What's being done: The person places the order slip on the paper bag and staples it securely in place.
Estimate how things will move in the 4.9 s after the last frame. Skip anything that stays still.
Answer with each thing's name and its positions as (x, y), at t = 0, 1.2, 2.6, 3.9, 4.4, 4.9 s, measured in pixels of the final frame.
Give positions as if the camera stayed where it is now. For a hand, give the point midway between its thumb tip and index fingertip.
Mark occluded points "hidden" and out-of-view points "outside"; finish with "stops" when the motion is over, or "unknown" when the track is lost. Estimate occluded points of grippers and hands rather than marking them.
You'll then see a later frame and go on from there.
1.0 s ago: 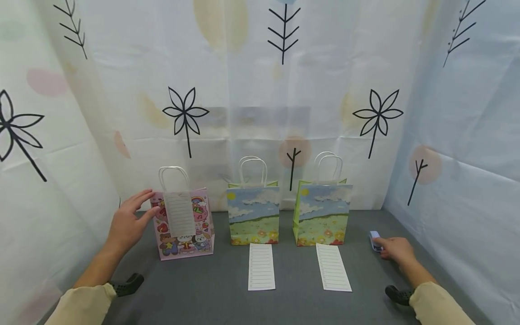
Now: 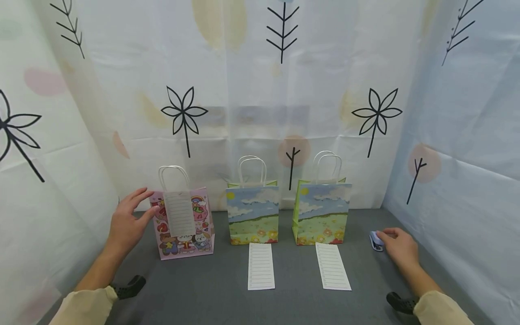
left hand: (152, 199) (193, 236) (234, 250) (247, 248) (249, 250) (249, 252)
right hand: (382, 234) (345, 235) (287, 207) (271, 180) (266, 179) (265, 185)

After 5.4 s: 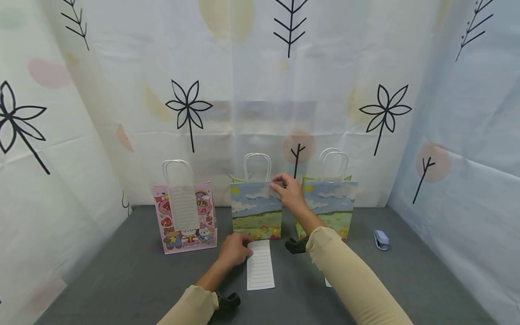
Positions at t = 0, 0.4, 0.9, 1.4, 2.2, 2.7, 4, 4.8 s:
white lined order slip: (260, 265) (260, 260) (258, 247) (254, 221) (257, 205) stops
left hand: (251, 249) (251, 240) (247, 227) (242, 207) (246, 188) stops

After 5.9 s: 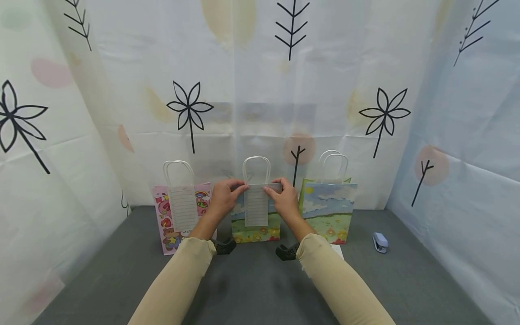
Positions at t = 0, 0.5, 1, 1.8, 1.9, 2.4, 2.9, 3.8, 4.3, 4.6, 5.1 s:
right hand: (266, 186) (267, 181) (275, 182) (329, 213) (338, 217) (371, 232) (383, 237) (379, 240) (374, 245) stops

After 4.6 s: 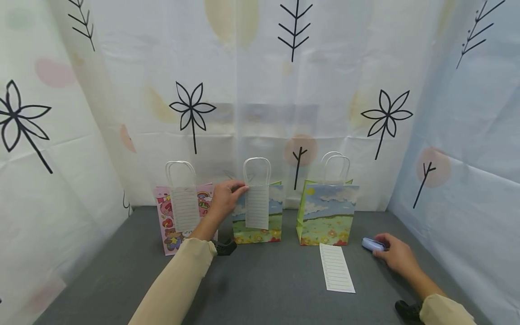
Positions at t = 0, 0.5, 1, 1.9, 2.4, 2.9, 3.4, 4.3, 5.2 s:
small lavender stapler: (373, 245) (373, 246) (373, 247) (353, 241) (338, 241) (318, 233) (298, 215) (267, 186) (255, 186)
right hand: (376, 248) (375, 250) (376, 252) (356, 248) (338, 247) (317, 238) (295, 220) (263, 190) (253, 190)

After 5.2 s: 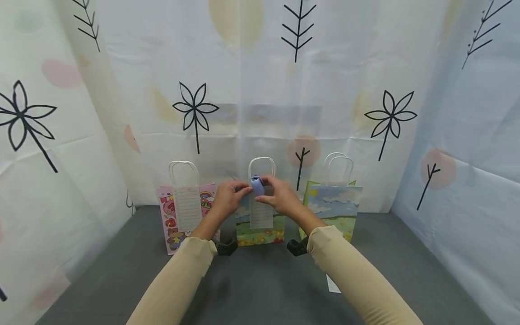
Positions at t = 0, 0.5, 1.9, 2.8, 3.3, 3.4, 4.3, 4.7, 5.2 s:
small lavender stapler: (258, 186) (258, 188) (259, 187) (260, 184) (280, 192) (282, 193) (336, 226) (358, 236) (375, 238)
right hand: (255, 190) (256, 191) (258, 194) (258, 188) (275, 195) (279, 197) (335, 229) (357, 240) (376, 245)

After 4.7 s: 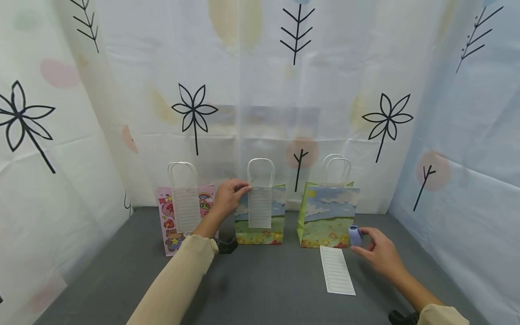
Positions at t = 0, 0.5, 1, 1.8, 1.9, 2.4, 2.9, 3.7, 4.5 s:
small lavender stapler: (356, 237) (373, 239) (382, 240) (377, 245) stops
left hand: (249, 188) (249, 189) (249, 189) (249, 188) (249, 188) (250, 188) (247, 183) (249, 197) (290, 242)
right hand: (355, 241) (374, 245) (384, 246) (384, 246) (384, 246) (387, 242) (382, 240) (371, 223) (357, 196)

